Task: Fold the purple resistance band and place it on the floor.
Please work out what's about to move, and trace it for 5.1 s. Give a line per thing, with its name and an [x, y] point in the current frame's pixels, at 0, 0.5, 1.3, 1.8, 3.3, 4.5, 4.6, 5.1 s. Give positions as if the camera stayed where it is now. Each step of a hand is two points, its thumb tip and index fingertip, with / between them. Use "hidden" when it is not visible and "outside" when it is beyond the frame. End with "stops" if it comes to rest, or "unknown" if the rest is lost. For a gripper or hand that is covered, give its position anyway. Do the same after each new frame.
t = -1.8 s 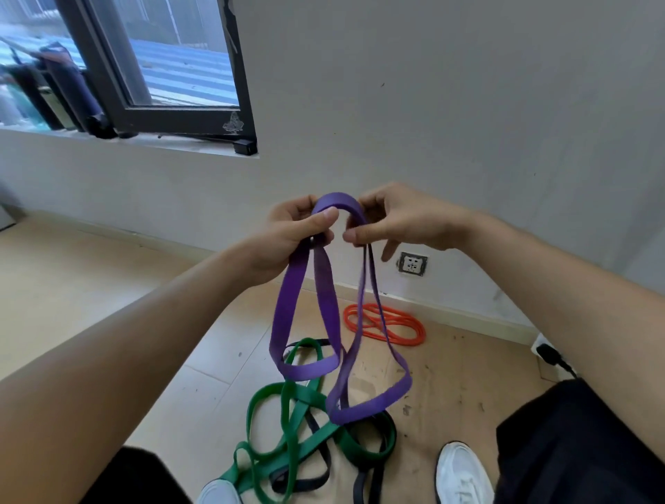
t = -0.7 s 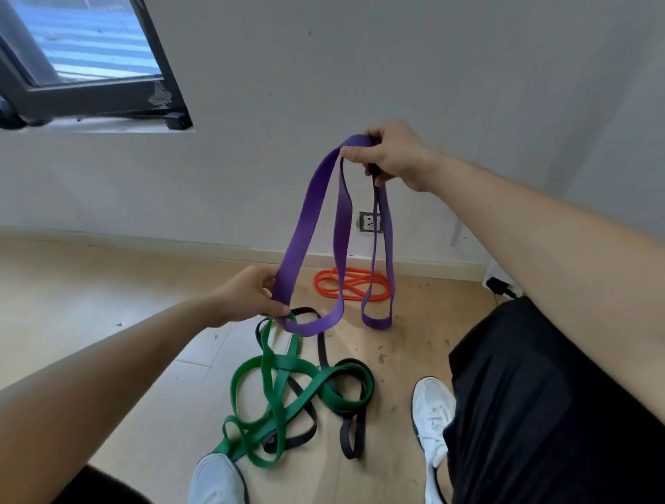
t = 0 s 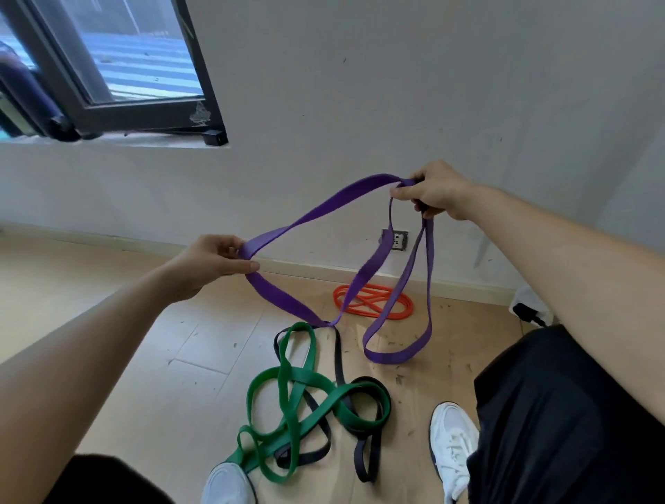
purple resistance band: [369, 184] [354, 225] [320, 211] [301, 197] [308, 236] [298, 225] stops
left hand: [255, 270]/[252, 262] [240, 287]/[241, 274] [311, 235]/[308, 222] [276, 218]/[277, 210] [322, 254]/[318, 242] [301, 249]/[302, 226] [297, 248]/[301, 224] [316, 257]/[317, 242]
right hand: [390, 193]/[400, 197] [378, 216]/[380, 214] [320, 234]/[320, 223] [330, 222]/[322, 205] [355, 145]/[344, 128] [317, 212]/[311, 196] [325, 209]/[318, 194] [314, 209]/[308, 195]

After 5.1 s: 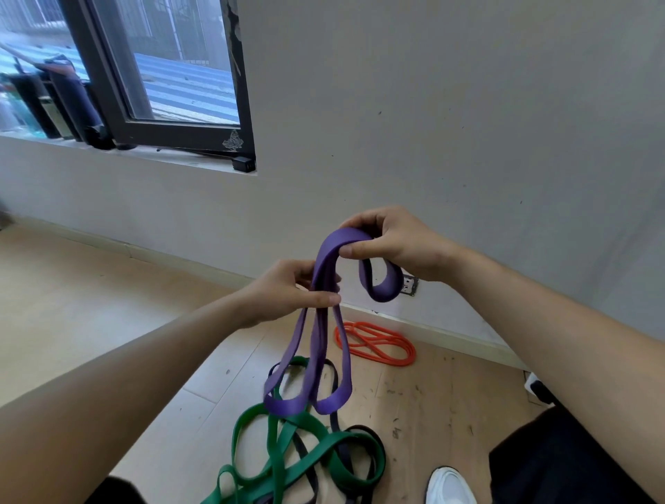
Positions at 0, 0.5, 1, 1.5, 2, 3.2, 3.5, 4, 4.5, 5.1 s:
purple resistance band: [326, 265] [336, 242] [326, 260] [333, 247] [340, 245] [361, 274] [340, 272] [340, 261] [340, 296] [370, 355]
left hand: [338, 298]/[339, 283] [330, 272]/[327, 248] [331, 277]/[329, 250] [339, 293]/[334, 278] [334, 264]/[334, 249] [379, 308]/[334, 240] [363, 292]/[326, 242] [331, 284]/[326, 259] [333, 304]/[336, 286] [363, 365]/[358, 353]
right hand: [343, 251]/[338, 236] [391, 246]/[384, 236] [332, 286]/[329, 269] [369, 229]/[362, 218] [365, 280]/[361, 268] [359, 232]/[353, 218] [362, 210]/[359, 196] [394, 212]/[387, 199] [364, 328]/[357, 284] [390, 358]/[393, 349]

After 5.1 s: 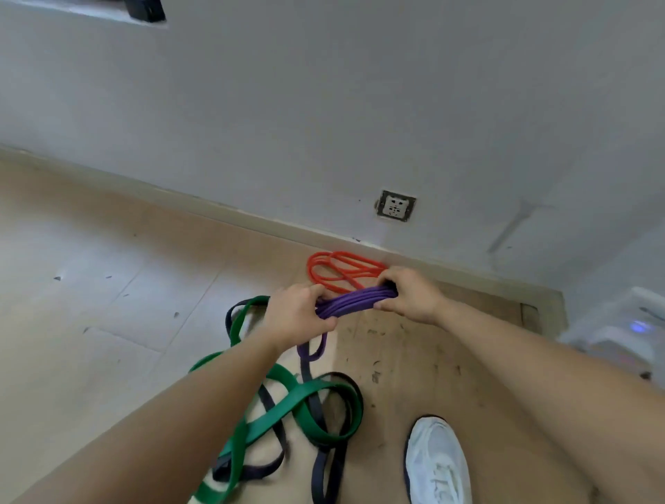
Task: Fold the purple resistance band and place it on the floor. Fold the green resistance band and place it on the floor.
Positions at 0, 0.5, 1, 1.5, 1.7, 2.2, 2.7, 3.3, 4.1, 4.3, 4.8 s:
purple resistance band: [348, 302] [364, 312] stops
green resistance band: [286, 403] [286, 403] [286, 403] [286, 403] [248, 400] [210, 435] outside outside [157, 336] [109, 322] [107, 354]
left hand: [338, 317]/[332, 301] [352, 313]/[345, 302] [347, 329]/[339, 296] [260, 347]/[255, 319] [246, 355]/[243, 340] [212, 387]/[221, 360] [116, 354]/[159, 287] [145, 181]/[164, 131] [219, 165]/[219, 156] [143, 91]/[160, 88] [184, 189]/[208, 176]
right hand: [373, 306]/[378, 295] [384, 324]/[387, 311] [381, 330]/[396, 304] [330, 360]/[337, 348] [322, 403]/[321, 381] [337, 414]/[325, 403] [175, 337]/[173, 292] [108, 42]/[109, 21] outside [335, 96]/[330, 97] [214, 241]/[212, 184]

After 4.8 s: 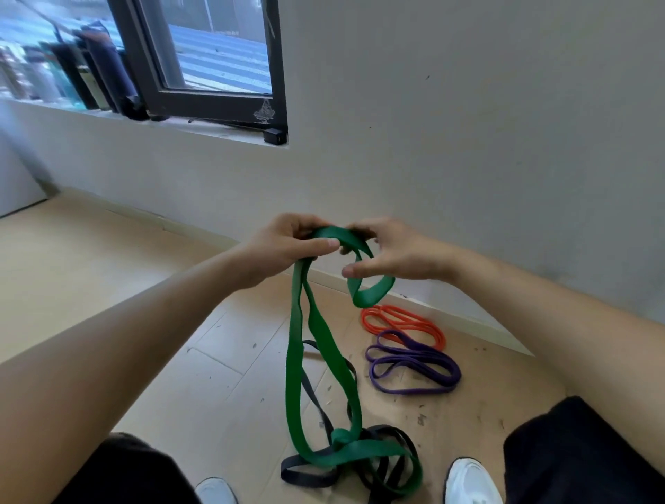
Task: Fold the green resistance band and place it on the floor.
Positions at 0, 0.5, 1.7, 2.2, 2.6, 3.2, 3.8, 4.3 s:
green resistance band: [306, 312] [344, 297] [328, 275] [330, 298] [368, 273] [397, 163] [365, 221] [367, 224]
left hand: [334, 244]/[341, 238] [346, 276]/[343, 260] [334, 170]/[336, 163] [355, 226]/[354, 211] [368, 280]/[362, 270] [342, 212]/[341, 205] [362, 233]/[363, 218] [358, 263]/[357, 239]
right hand: [343, 270]/[338, 242] [370, 197]/[365, 196] [402, 277]/[392, 264] [359, 234]/[357, 226] [399, 172]/[396, 164] [439, 191]/[432, 195] [358, 253]/[353, 232] [365, 231]/[362, 221]

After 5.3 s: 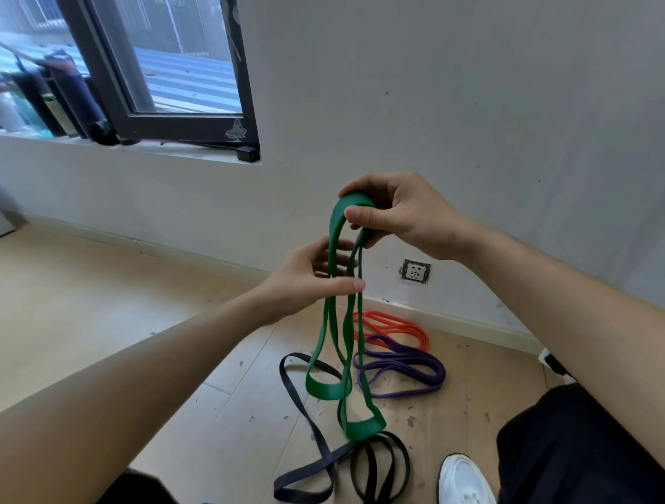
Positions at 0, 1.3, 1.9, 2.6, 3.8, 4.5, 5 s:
green resistance band: [343, 270] [320, 247] [333, 241] [343, 229] [338, 240] [345, 249] [342, 250]
left hand: [364, 285]/[354, 248] [333, 258]/[337, 236] [341, 256]/[344, 240] [348, 238]/[341, 227] [349, 254]/[347, 241] [327, 274]/[320, 251] [351, 289]/[350, 265]
right hand: [350, 212]/[343, 195] [352, 271]/[344, 237] [348, 248]/[351, 244] [358, 220]/[356, 216] [351, 260]/[344, 232] [355, 260]/[353, 254] [353, 245]/[351, 238]

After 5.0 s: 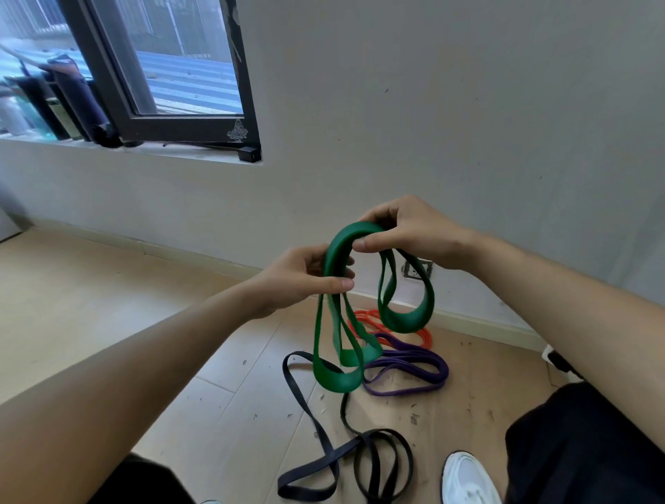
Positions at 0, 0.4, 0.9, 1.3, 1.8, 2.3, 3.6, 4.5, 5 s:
green resistance band: [343, 247] [351, 233] [345, 247] [340, 251] [337, 243] [339, 248] [358, 243] [385, 338] [414, 407]
left hand: [352, 287]/[351, 263] [343, 261]/[342, 242] [344, 266]/[344, 246] [306, 278]/[325, 257] [332, 289]/[336, 262] [340, 266]/[343, 249] [361, 272]/[342, 239] [376, 343]/[376, 330] [407, 407]/[407, 396]
right hand: [353, 242]/[352, 236] [377, 241]/[371, 235] [352, 260]/[351, 250] [357, 264]/[357, 259] [349, 247]/[348, 242] [354, 274]/[351, 255] [393, 191]/[387, 173] [404, 359]/[401, 324] [436, 416]/[435, 405]

